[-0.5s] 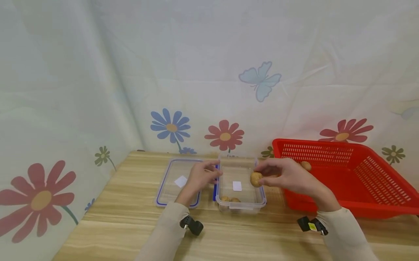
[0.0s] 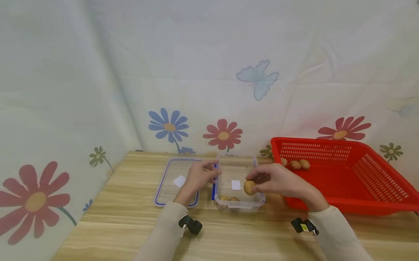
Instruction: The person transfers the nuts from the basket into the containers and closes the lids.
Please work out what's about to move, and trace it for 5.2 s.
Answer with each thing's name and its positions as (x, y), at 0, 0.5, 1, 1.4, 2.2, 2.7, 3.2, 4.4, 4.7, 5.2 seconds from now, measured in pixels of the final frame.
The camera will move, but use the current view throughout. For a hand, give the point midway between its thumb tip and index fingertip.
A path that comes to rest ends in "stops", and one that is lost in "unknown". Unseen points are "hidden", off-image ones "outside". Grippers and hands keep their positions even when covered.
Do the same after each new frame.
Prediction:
walnut: (249, 187) (247, 192) (245, 196) (245, 197) (248, 200) stops
right hand: (244, 184) (241, 189) (239, 194) (239, 195) (239, 192) (250, 172) (266, 153) (287, 142) (289, 144) (292, 148)

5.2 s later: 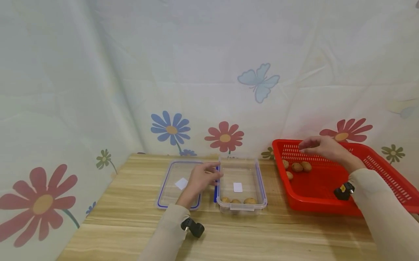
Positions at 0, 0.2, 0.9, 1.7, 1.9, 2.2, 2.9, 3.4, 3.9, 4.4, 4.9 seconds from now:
walnut: (306, 166) (306, 166) (306, 166) (307, 166) (308, 167) (309, 169) (306, 158) (301, 146) (289, 143) (276, 149) (256, 161)
right hand: (293, 149) (294, 151) (296, 157) (296, 163) (297, 166) (298, 167) (297, 156) (292, 145) (282, 143) (268, 149) (250, 161)

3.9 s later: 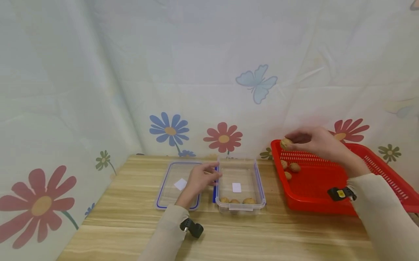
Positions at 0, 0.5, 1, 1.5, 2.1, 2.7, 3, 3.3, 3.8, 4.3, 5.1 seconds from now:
walnut: (286, 144) (273, 151) (253, 162) (236, 173) (230, 183) (227, 189) (226, 191) stops
right hand: (280, 143) (266, 150) (248, 161) (233, 170) (225, 180) (222, 186) (220, 187) (221, 187) (220, 189) (220, 189) (229, 174)

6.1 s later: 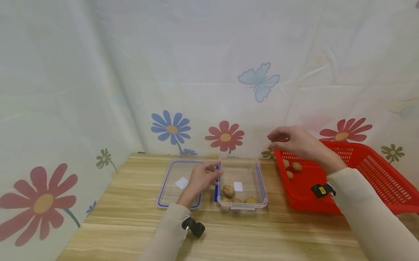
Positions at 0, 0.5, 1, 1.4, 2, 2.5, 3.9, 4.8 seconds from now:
walnut: (297, 167) (297, 167) (297, 167) (297, 167) (296, 166) (298, 168) (293, 150) (276, 149)
right hand: (264, 143) (274, 142) (283, 149) (287, 155) (286, 163) (286, 167) (284, 149) (270, 149)

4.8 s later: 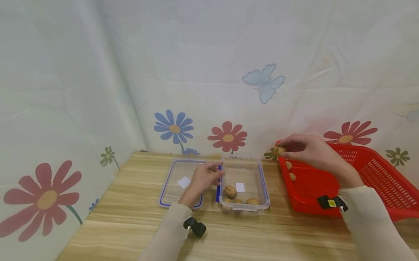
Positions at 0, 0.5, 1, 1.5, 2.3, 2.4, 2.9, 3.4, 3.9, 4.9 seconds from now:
walnut: (280, 151) (269, 156) (258, 163) (251, 169) (242, 182) (242, 185) (242, 192) (241, 194) stops
right hand: (273, 151) (263, 157) (253, 163) (246, 168) (237, 181) (236, 183) (235, 190) (234, 192) (234, 190) (261, 162)

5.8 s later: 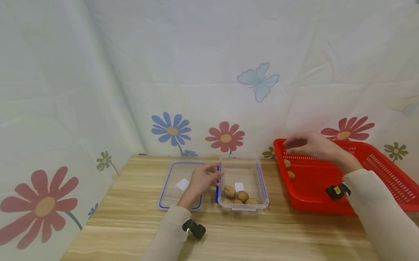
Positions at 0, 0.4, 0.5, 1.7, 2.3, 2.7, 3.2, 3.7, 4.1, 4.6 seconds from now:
walnut: (291, 175) (291, 175) (291, 175) (291, 175) (291, 175) (291, 175) (293, 167) (294, 152) (291, 146) (283, 150)
right hand: (279, 150) (282, 152) (282, 154) (281, 172) (281, 174) (282, 173) (283, 165) (286, 152) (282, 147) (276, 151)

